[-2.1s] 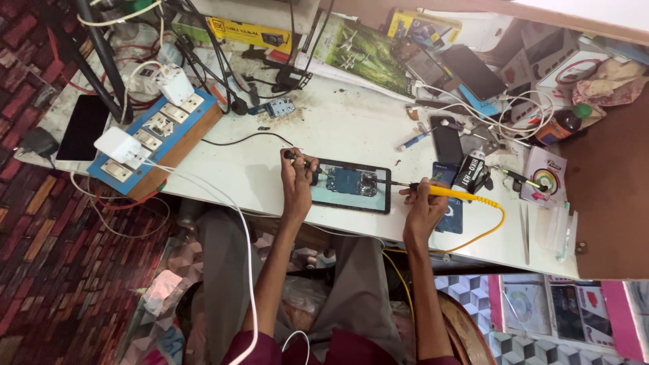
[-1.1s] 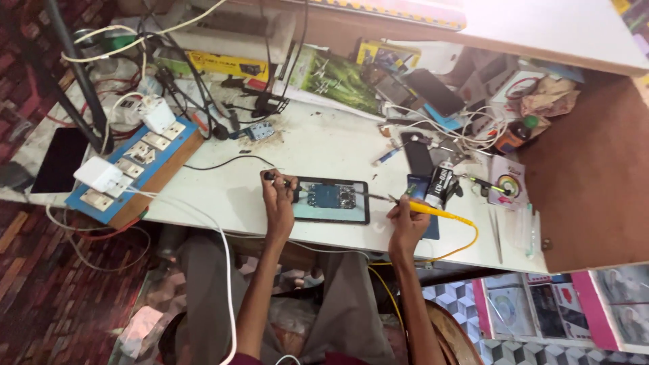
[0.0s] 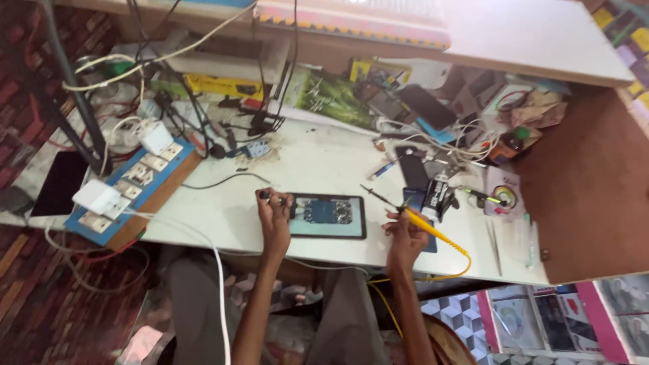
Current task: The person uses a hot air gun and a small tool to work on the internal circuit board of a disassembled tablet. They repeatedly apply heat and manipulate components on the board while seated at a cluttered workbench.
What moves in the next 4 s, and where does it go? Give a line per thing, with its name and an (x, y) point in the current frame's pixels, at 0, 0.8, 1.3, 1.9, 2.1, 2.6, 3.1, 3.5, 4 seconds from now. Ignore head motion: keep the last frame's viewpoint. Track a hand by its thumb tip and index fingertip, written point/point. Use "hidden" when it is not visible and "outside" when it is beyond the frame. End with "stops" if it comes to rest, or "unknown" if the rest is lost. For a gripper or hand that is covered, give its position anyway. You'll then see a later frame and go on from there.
right hand: (406, 215)/(404, 209) (399, 210)/(397, 215) (399, 210)/(398, 215) (392, 209)/(394, 214) (391, 211)/(392, 215) (396, 212)/(395, 216) (394, 206)/(393, 211) stops

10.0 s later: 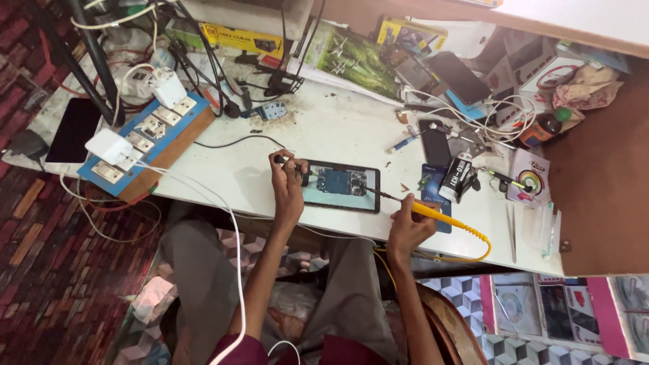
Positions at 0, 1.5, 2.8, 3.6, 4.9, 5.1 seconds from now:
yellow soldering iron: (422, 209) (433, 210) (416, 218) (415, 223) (428, 211) (425, 210)
right hand: (410, 195)/(412, 203) (419, 194)/(417, 199) (403, 200)/(408, 211) (401, 204)/(405, 215) (414, 195)/(417, 205) (411, 193)/(414, 204)

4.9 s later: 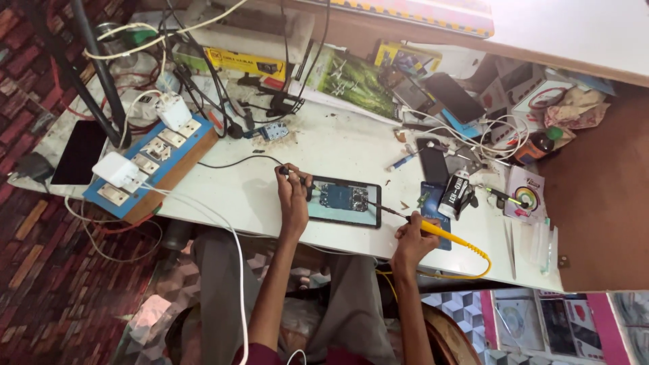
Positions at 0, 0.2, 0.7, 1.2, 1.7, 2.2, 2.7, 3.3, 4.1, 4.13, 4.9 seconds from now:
yellow soldering iron: (430, 228) (428, 227) (429, 226) (428, 226) (427, 225) (429, 206) (421, 179) (424, 190) (428, 228) (427, 228) (432, 222)
left hand: (291, 171)/(299, 172) (291, 170)/(298, 170) (294, 169)/(301, 169) (292, 172)/(300, 171) (293, 171)/(300, 170) (294, 174)/(300, 174) (294, 173)/(299, 173) (294, 174)/(298, 174) (294, 182)/(296, 183) (294, 183)/(296, 185) (299, 175)/(303, 179)
right hand: (416, 212)/(419, 222) (414, 211)/(416, 221) (416, 210)/(417, 218) (417, 211)/(417, 220) (414, 210)/(415, 218) (415, 198)/(418, 205) (403, 176)/(410, 184) (411, 186)/(413, 202) (410, 215)/(410, 220) (410, 215)/(410, 219) (418, 209)/(417, 214)

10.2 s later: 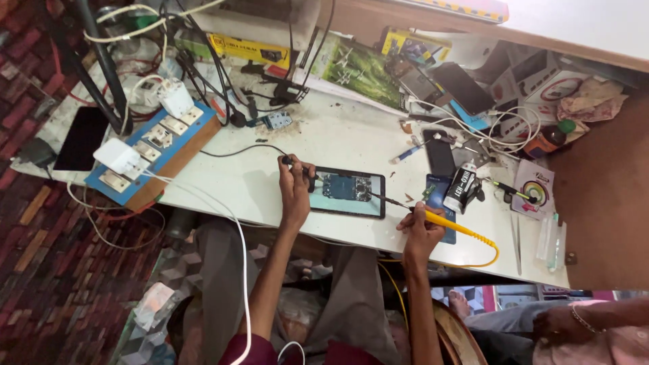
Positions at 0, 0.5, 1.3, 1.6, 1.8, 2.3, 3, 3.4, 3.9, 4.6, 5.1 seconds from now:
yellow soldering iron: (433, 218) (432, 219) (426, 188) (428, 182) (428, 188) (435, 200) (440, 216) (442, 219) (431, 215) (425, 213) (420, 210)
right hand: (420, 203)/(420, 210) (419, 204)/(419, 211) (406, 181)/(413, 192) (406, 175)/(418, 185) (407, 181)/(417, 192) (414, 189)/(419, 201) (421, 203)/(419, 210) (428, 201)/(423, 207) (416, 198)/(415, 205) (411, 196)/(410, 205) (407, 195)/(406, 203)

